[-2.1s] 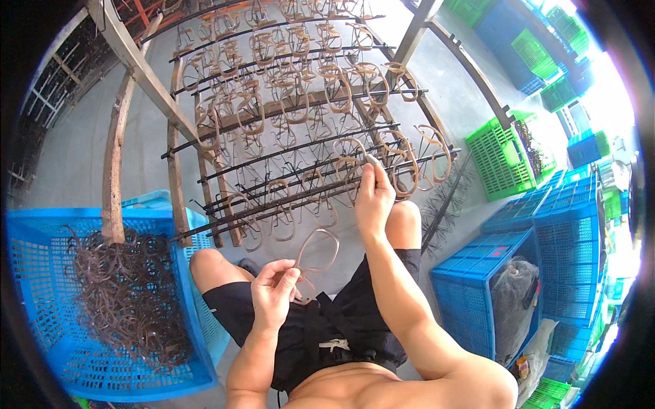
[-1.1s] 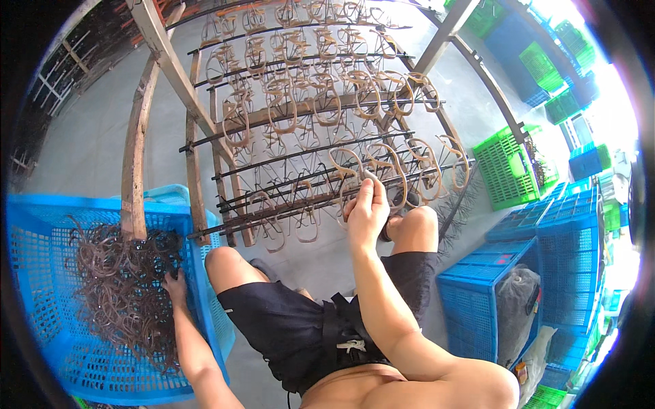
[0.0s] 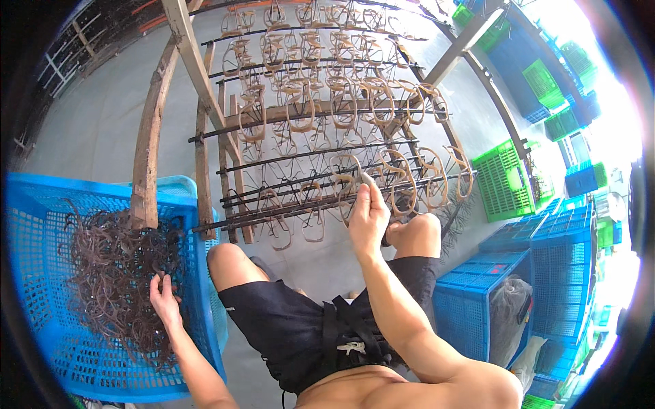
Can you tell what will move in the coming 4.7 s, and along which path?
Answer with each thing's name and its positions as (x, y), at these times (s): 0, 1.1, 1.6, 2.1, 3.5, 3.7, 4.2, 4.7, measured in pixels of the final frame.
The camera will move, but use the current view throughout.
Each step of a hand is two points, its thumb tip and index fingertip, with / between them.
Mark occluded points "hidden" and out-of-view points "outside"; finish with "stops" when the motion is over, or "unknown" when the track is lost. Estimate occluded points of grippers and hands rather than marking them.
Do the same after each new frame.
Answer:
translucent brown eyeglass frame: hidden (181, 290) (310, 198) (310, 196) (302, 194) (299, 196) (298, 195) (305, 194)
translucent brown eyeglass frame: hidden (159, 333) (157, 326) (149, 286) (157, 295) (159, 280) (177, 270) (203, 276)
translucent brown eyeglass frame: hidden hidden (189, 294) (221, 272) (207, 310) (210, 311) (206, 310) (226, 330)
left hand: (164, 278)/(163, 274) (225, 314)/(218, 312) (190, 322)/(175, 318) (210, 284)/(196, 269) (152, 311)/(156, 309) (150, 307)/(156, 302) (153, 304)/(162, 293) (185, 313)/(193, 301)
right hand: (363, 187)/(362, 177) (254, 282)/(256, 253) (313, 224)/(318, 206) (330, 197)/(324, 188) (313, 195)/(313, 182) (308, 198)/(309, 184) (307, 196)/(310, 182) (315, 198)/(318, 184)

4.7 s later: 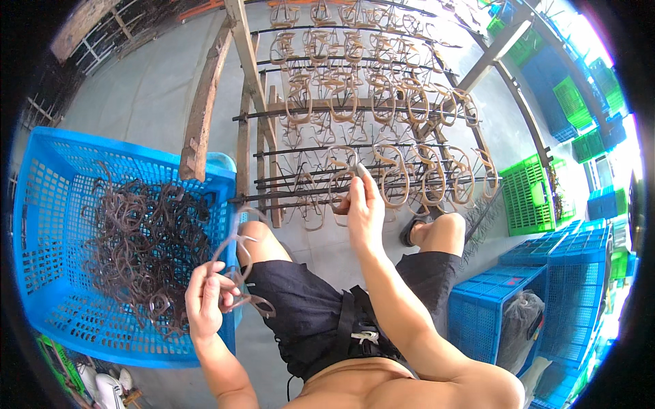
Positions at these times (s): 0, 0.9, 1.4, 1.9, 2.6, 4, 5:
translucent brown eyeglass frame: (431, 174) (431, 174) (431, 174) (431, 174) (431, 174) (426, 176) (486, 204)
translucent brown eyeglass frame: (392, 175) (392, 175) (392, 175) (392, 175) (392, 175) (383, 178) (436, 215)
translucent brown eyeglass frame: (343, 178) (344, 180) (344, 180) (344, 180) (344, 180) (332, 182) (370, 227)
translucent brown eyeglass frame: (235, 243) (289, 179) (293, 176) (288, 176) (291, 176) (267, 191) (279, 241)
translucent brown eyeglass frame: (249, 299) (258, 269) hidden hidden (271, 239) (260, 254) hidden
black rod with wire hooks: (368, 188) (368, 188) (368, 188) (368, 188) (368, 188) (393, 186) (407, 220)
left hand: (211, 277)/(221, 267) (267, 204)/(264, 192) (278, 199)/(277, 190) (273, 193)/(272, 186) (273, 193)/(273, 191) (260, 194)/(261, 200) (228, 238)/(219, 229)
right hand: (352, 183)/(356, 170) (306, 182)/(298, 180) (300, 188)/(307, 179) (296, 184)/(303, 172) (294, 187)/(302, 176) (414, 287)/(398, 275) (537, 196)/(540, 192)

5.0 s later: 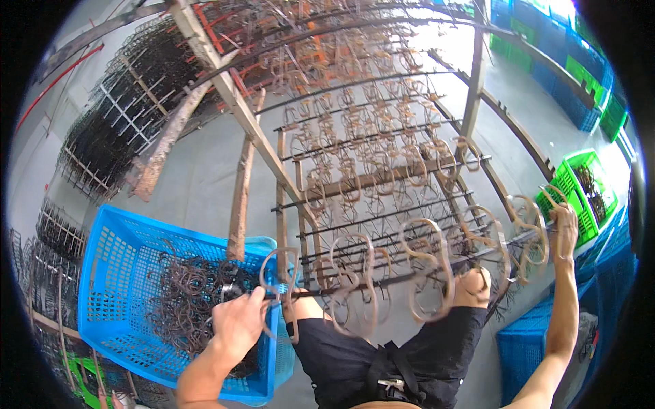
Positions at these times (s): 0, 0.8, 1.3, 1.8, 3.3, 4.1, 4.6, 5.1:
translucent brown eyeglass frame: (486, 245) (407, 106) (412, 105) stops
translucent brown eyeglass frame: (428, 268) (354, 114) (365, 112) stops
translucent brown eyeglass frame: (353, 284) (310, 120) (316, 124) stops
translucent brown eyeglass frame: (280, 292) (259, 143) stops
translucent brown eyeglass frame: hidden hidden (206, 240) (237, 281) (345, 310) (434, 288) (507, 218) (496, 205)
translucent brown eyeglass frame: hidden hidden hidden hidden (344, 336) (415, 313) (387, 339) (343, 341)
black rod with wire hooks: (409, 276) (379, 130) (373, 117) stops
dark rod with wire hooks: (343, 25) (343, 25) (343, 25) (359, 25) (397, 255) (404, 257) stops
left hand: (264, 296)/(258, 290) (243, 166)/(238, 157) (222, 181)/(221, 188) (227, 198)/(240, 188) (301, 301)/(308, 307) (421, 317)/(418, 313) (379, 322)/(381, 314) (331, 322)/(333, 316)
right hand: (555, 214)/(557, 209) (507, 113)/(507, 111) (503, 57)/(494, 56) (539, 23)/(527, 21) (502, 207)/(498, 211) (438, 302)/(425, 294) (522, 210)/(517, 211) (511, 203)/(507, 205)

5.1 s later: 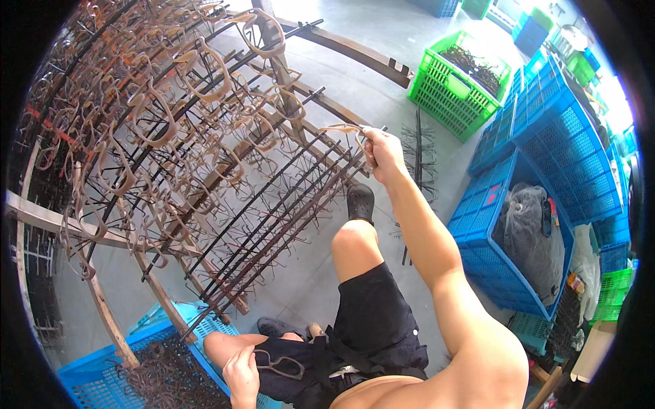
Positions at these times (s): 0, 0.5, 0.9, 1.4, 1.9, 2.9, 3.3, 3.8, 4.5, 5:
translucent brown eyeglass frame: (276, 364) (293, 352) (293, 366) (272, 312) (306, 353) (324, 166) (316, 170) (319, 175) stops
translucent brown eyeglass frame: hidden hidden hidden hidden hidden hidden hidden hidden (210, 400) (233, 391)
translucent brown eyeglass frame: hidden hidden hidden hidden hidden hidden hidden hidden (181, 397) (193, 376)
translucent brown eyeglass frame: hidden hidden hidden hidden hidden hidden hidden hidden outside (186, 388)
left hand: (253, 355)/(251, 348) (279, 357)/(281, 351) (281, 365)/(281, 356) (255, 355)/(245, 355) (231, 355)/(225, 347) (198, 355)/(192, 360) (179, 375)/(186, 378) (189, 386)/(196, 389) outside (196, 394)/(191, 391)
right hand: (367, 129)/(363, 134) (355, 140)/(350, 137) (362, 132)/(356, 135) (306, 310)/(300, 294) (317, 334)/(299, 332) (346, 155)/(339, 159) (336, 165)/(328, 164) (334, 173)/(329, 166) (263, 292)/(256, 273) (236, 394)/(223, 391)

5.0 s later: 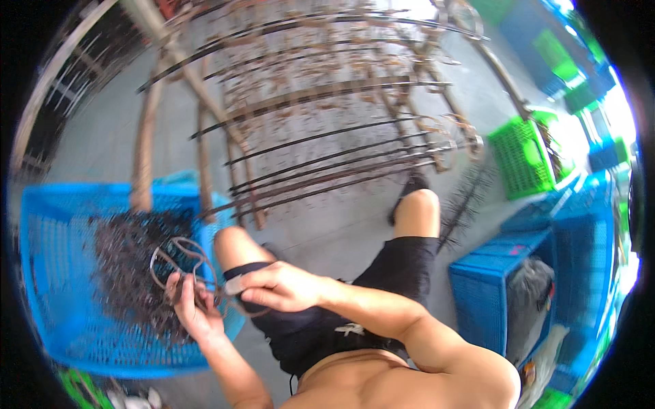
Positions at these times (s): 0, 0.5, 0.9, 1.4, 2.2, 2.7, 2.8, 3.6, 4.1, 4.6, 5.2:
translucent brown eyeglass frame: (233, 297) (391, 158) (400, 148) (387, 149) (398, 153) stops
translucent brown eyeglass frame: (189, 261) (223, 254) (281, 274) (301, 254) (332, 213) (363, 164) (360, 166) (356, 162) (352, 159) stops
translucent brown eyeglass frame: (172, 271) (197, 275) (228, 284) (260, 277) (295, 265) (305, 250) (311, 247) (297, 247) (297, 247) (280, 244) (286, 248)
translucent brown eyeglass frame: hidden hidden hidden hidden (275, 275) (269, 260) (270, 257) (257, 255) (258, 253) (248, 255) (256, 265)
left hand: (181, 283)/(175, 277) (214, 282)/(196, 271) (237, 284)/(226, 283) (273, 273)/(262, 276) (327, 256)/(315, 257) (310, 265)/(306, 249) (312, 266)/(311, 249) (299, 266)/(300, 257) (301, 266)/(302, 257) (290, 266)/(285, 257) (294, 267)/(290, 262)
right hand: (248, 301)/(233, 290) (411, 179)/(403, 175) (418, 149)/(413, 150) (401, 151)/(397, 143) (351, 234)/(358, 209) (377, 166)/(376, 159) (376, 164)/(374, 159) (376, 165)/(370, 160) (371, 162)/(362, 154) (357, 161)/(356, 153) (365, 158)/(365, 150)

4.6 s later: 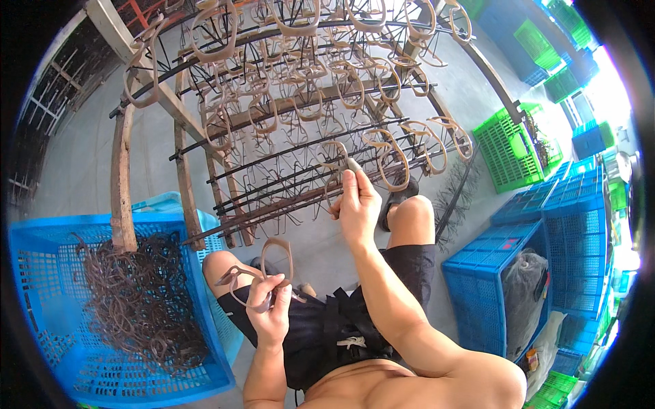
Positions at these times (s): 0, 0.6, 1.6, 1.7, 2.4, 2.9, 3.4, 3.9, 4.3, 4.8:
translucent brown eyeglass frame: (336, 174) (341, 173) (347, 181) stops
translucent brown eyeglass frame: (275, 268) (282, 271) (270, 301) (297, 307) (294, 189) (290, 185) (289, 194) stops
translucent brown eyeglass frame: (243, 280) (252, 289) (228, 281) (210, 276) (267, 289) (250, 278) (279, 267) (234, 236) (247, 293) (251, 202)
left hand: (287, 287)/(281, 279) (292, 288)/(287, 283) (288, 306)/(269, 304) (284, 305)/(259, 302) (235, 314)/(262, 328) (237, 307)/(240, 299) (249, 294)/(254, 285) (245, 272)/(249, 252) (218, 263)/(224, 258) (232, 219)/(237, 215)
right hand: (347, 173)/(344, 164) (354, 169)/(354, 160) (294, 303)/(279, 280) (303, 308)/(294, 293) (315, 186)/(309, 175) (298, 189)/(305, 175) (280, 269)/(290, 229) (261, 249)/(259, 233) (256, 284)/(246, 274) (265, 203)/(265, 191)

